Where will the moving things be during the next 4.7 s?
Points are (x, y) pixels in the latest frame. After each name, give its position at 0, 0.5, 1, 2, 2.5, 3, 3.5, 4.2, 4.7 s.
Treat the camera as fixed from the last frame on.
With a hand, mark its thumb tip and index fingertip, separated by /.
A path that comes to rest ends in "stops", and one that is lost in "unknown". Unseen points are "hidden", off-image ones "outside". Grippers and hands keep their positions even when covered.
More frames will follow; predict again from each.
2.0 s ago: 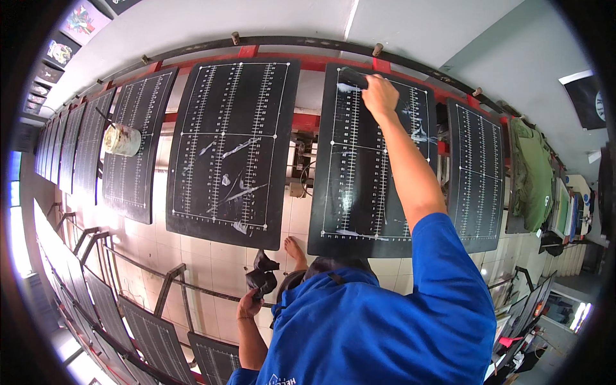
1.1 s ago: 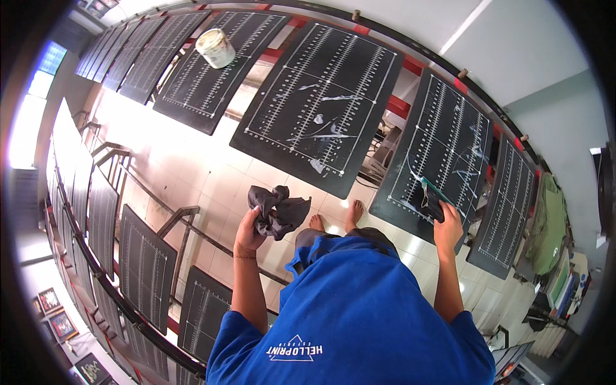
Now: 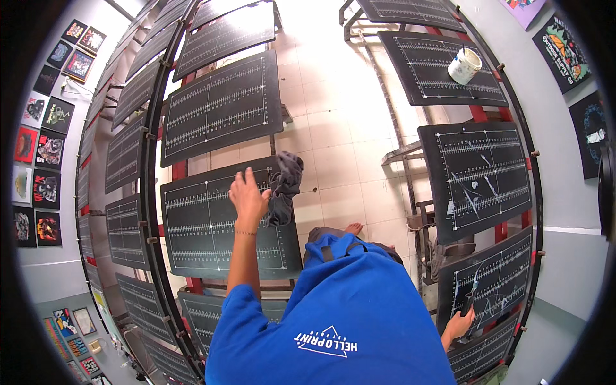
black squeegee with green blade: (468, 299) (466, 299) (465, 301) (445, 295) (514, 278) (516, 263) (500, 292) (521, 257) (493, 309)
dark gray rag: (284, 187) (299, 194) (270, 185) (373, 184) (358, 217) (357, 223) (356, 226) (365, 227) (369, 225)
left hand: (268, 192)/(252, 168) (286, 187)/(287, 180) (241, 190)/(245, 176) (365, 172)/(370, 170) (359, 207)/(358, 202) (358, 213)/(355, 209) (359, 216)/(357, 211) (367, 217)/(364, 214) (372, 217)/(368, 213)
right hand: (461, 314)/(473, 305) (458, 313)/(472, 304) (455, 314)/(470, 306) (437, 309)/(451, 299) (503, 291)/(511, 286) (510, 276)/(518, 267) (490, 305)/(501, 297) (520, 272)/(524, 262) (484, 323)/(495, 316)

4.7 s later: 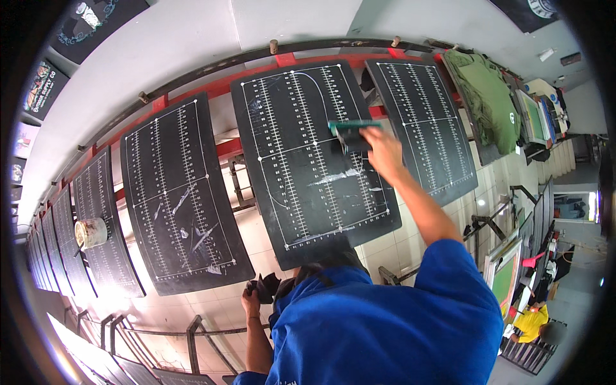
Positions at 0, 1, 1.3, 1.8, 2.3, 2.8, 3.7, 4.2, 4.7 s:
black squeegee with green blade: (352, 136) (292, 136) (283, 77) (367, 219) (356, 171) (371, 226) (372, 197) (310, 224) (285, 229)
dark gray rag: (264, 288) (273, 304) (270, 309) (261, 286) (256, 298) (262, 292) (226, 311) (204, 282) (204, 286)
left hand: (255, 289)/(253, 289) (264, 310)/(261, 307) (262, 313)/(260, 313) (253, 288)/(251, 287) (247, 300)/(245, 299) (252, 294)/(251, 292) (221, 310)/(220, 308) (197, 280)/(195, 273) (198, 283)/(199, 281)
right hand: (374, 147)/(363, 131) (315, 140)/(300, 127) (304, 78)/(294, 72) (386, 229)/(377, 213) (376, 186)/(366, 169) (388, 235)/(380, 219) (386, 210)/(382, 194) (317, 246)/(326, 230) (305, 248)/(310, 238)

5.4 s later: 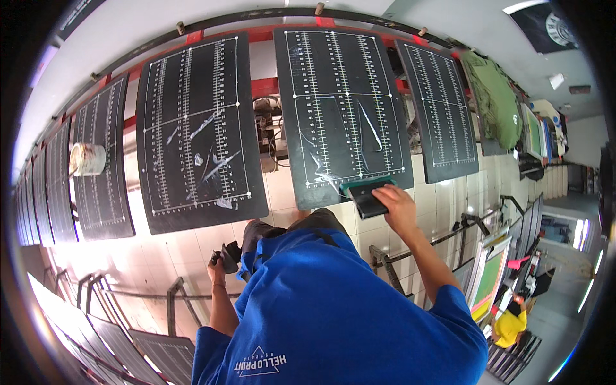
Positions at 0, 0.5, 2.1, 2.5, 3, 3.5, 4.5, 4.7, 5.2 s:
black squeegee with green blade: (368, 195) (315, 116) (322, 191) (314, 142) (302, 83) (310, 118) (299, 33) (293, 33) (323, 144)
dark gray rag: (228, 257) (254, 277) (258, 284) (252, 282) (252, 279) (260, 271) (263, 278) (263, 281) (250, 264)
left hand: (218, 258)/(216, 257) (245, 279)/(243, 276) (250, 288)/(248, 286) (244, 286)/(242, 282) (245, 283)/(244, 281) (252, 276)/(251, 273) (255, 283)/(253, 281) (255, 286)/(254, 284) (243, 268)/(242, 266)
right hand: (386, 204)/(373, 191) (340, 129)/(325, 113) (346, 199)/(328, 185) (335, 156)/(323, 136) (322, 95)/(314, 78) (325, 129)/(315, 107) (318, 38)/(311, 31) (313, 34)/(304, 28) (349, 149)/(335, 136)

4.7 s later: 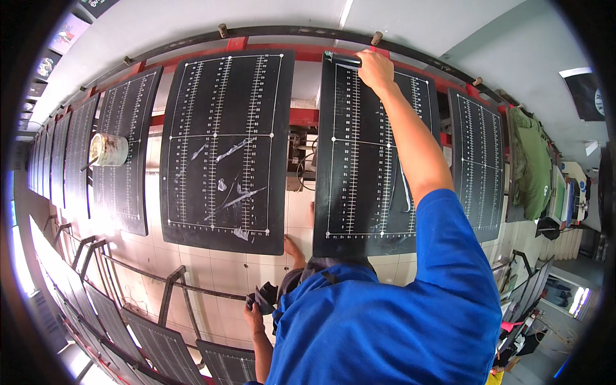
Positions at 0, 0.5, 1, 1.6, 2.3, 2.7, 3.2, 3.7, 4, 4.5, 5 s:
black squeegee with green blade: (344, 61) (352, 196) (405, 155) (382, 127) (371, 130) (381, 82) (394, 229) (379, 214) (341, 186) (394, 193) (259, 122)
dark gray rag: (264, 297) (255, 280) (236, 291) (237, 276) (240, 284) (222, 278) (199, 246) (207, 241) (201, 240) (197, 247) (203, 258)
left hand: (255, 301)/(254, 298) (247, 282)/(247, 279) (228, 290)/(228, 287) (229, 278)/(227, 275) (232, 285)/(231, 283) (215, 279)/(214, 277) (191, 241)/(192, 238) (200, 236)/(202, 231) (194, 236)/(197, 233) (189, 244)/(192, 242) (196, 254)/(197, 251)
right hand: (365, 66)/(356, 57) (377, 206)/(366, 191) (417, 174)/(417, 159) (401, 141)/(396, 127) (395, 145)/(389, 131) (401, 94)/(393, 80) (404, 248)/(406, 231) (370, 234)/(382, 230) (325, 202)/(335, 205) (396, 201)/(396, 199) (279, 125)/(281, 121)

